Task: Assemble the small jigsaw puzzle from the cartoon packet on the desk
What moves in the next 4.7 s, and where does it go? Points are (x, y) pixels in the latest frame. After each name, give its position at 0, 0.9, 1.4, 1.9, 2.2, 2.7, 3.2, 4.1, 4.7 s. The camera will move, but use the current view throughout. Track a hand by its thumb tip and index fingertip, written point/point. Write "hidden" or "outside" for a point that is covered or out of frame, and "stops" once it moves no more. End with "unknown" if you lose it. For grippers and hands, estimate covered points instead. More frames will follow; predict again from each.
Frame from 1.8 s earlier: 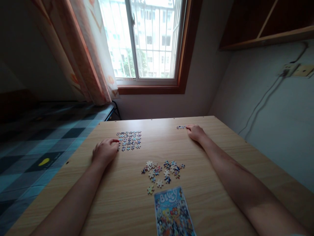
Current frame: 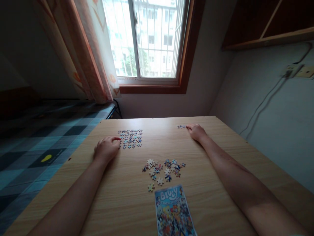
small dark blue jigsaw piece: hidden (156, 164) (157, 158) (171, 141) (171, 139) (170, 137) (192, 131) (190, 126) (190, 126)

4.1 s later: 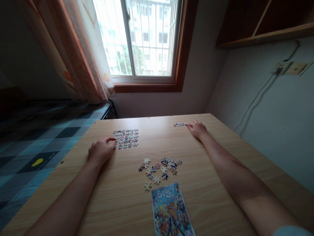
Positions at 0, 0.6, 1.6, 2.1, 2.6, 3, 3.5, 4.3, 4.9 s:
small multicolored jigsaw piece: (180, 162) (180, 162) (180, 162) (180, 162) (180, 162) (179, 160) (181, 149) (180, 139) (177, 131)
left hand: (113, 141)/(115, 141) (113, 141)/(115, 141) (118, 137)/(119, 142) (133, 144)/(128, 153) (136, 147)/(130, 156) stops
right hand: (188, 126)/(187, 125) (188, 126)/(187, 125) (190, 125)/(190, 126) (186, 141)/(184, 136) (184, 159)/(180, 163) (184, 160)/(179, 163) (184, 151)/(181, 151) (182, 141)/(179, 141) (181, 130)/(179, 129)

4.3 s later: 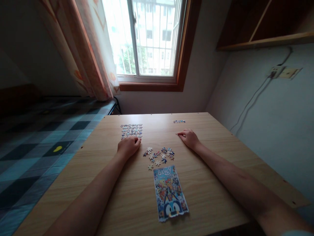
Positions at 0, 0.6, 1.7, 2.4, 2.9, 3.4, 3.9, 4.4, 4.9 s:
small multicolored jigsaw piece: (178, 134) (176, 127) stops
small pinkish jigsaw piece: (150, 149) (150, 149) (150, 149) (150, 149) (150, 149) (150, 149) (150, 149) (150, 151) (165, 128)
right hand: (179, 135)/(177, 135) (179, 126)/(178, 125) (178, 127)/(175, 124) (177, 127)/(175, 126) (177, 127)/(175, 125) (177, 127)/(175, 124) (153, 147)/(149, 146) (149, 151)/(150, 150) (166, 129)/(166, 129)

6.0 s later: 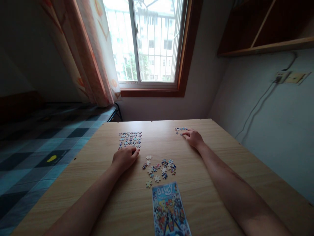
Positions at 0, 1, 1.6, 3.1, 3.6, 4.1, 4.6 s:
left hand: (138, 149)/(135, 156) (138, 149)/(135, 156) (139, 149)/(135, 156) (139, 149)/(135, 155) (139, 149)/(136, 155) (146, 157)/(146, 156) (146, 157)/(147, 158)
right hand: (185, 135)/(182, 134) (182, 134)/(180, 133) (182, 134)/(180, 133) (182, 134)/(180, 133) (183, 134)/(180, 132) (169, 140)/(164, 140) (152, 157)/(150, 157)

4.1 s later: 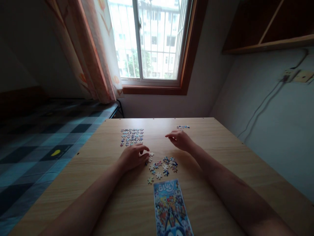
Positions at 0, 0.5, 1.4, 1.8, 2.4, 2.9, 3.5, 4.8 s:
small orange-tinted jigsaw piece: (151, 154) (151, 154) (189, 131) (185, 130) stops
right hand: (170, 138)/(166, 138) (153, 153)/(151, 153) (189, 131)/(188, 131) (186, 131)/(185, 130) (186, 131)/(184, 130) (186, 131)/(184, 130) (194, 129)/(192, 125) (185, 129)/(184, 126)

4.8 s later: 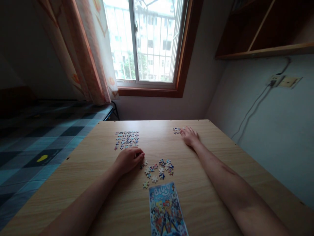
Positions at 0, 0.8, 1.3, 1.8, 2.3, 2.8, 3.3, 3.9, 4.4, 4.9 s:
small dark patterned jigsaw piece: (142, 167) (142, 167) (142, 167) (142, 167) (142, 167) hidden hidden hidden hidden (139, 160)
left hand: (143, 154)/(142, 158) (143, 154)/(142, 158) (143, 154)/(142, 158) (143, 154)/(143, 158) (145, 158)/(145, 158) (144, 164)/(147, 162) (144, 165)/(147, 162) (145, 163)/(147, 162) (145, 161)/(145, 161) (142, 157)/(141, 157)
right hand: (181, 131)/(180, 128) (188, 127)/(187, 128) (185, 128)/(185, 128) (185, 129)/(185, 128) (187, 128)/(187, 125) (192, 125)/(190, 124) (193, 128)/(190, 127) (160, 144)/(157, 145) (149, 162)/(150, 161) (149, 163)/(145, 160)

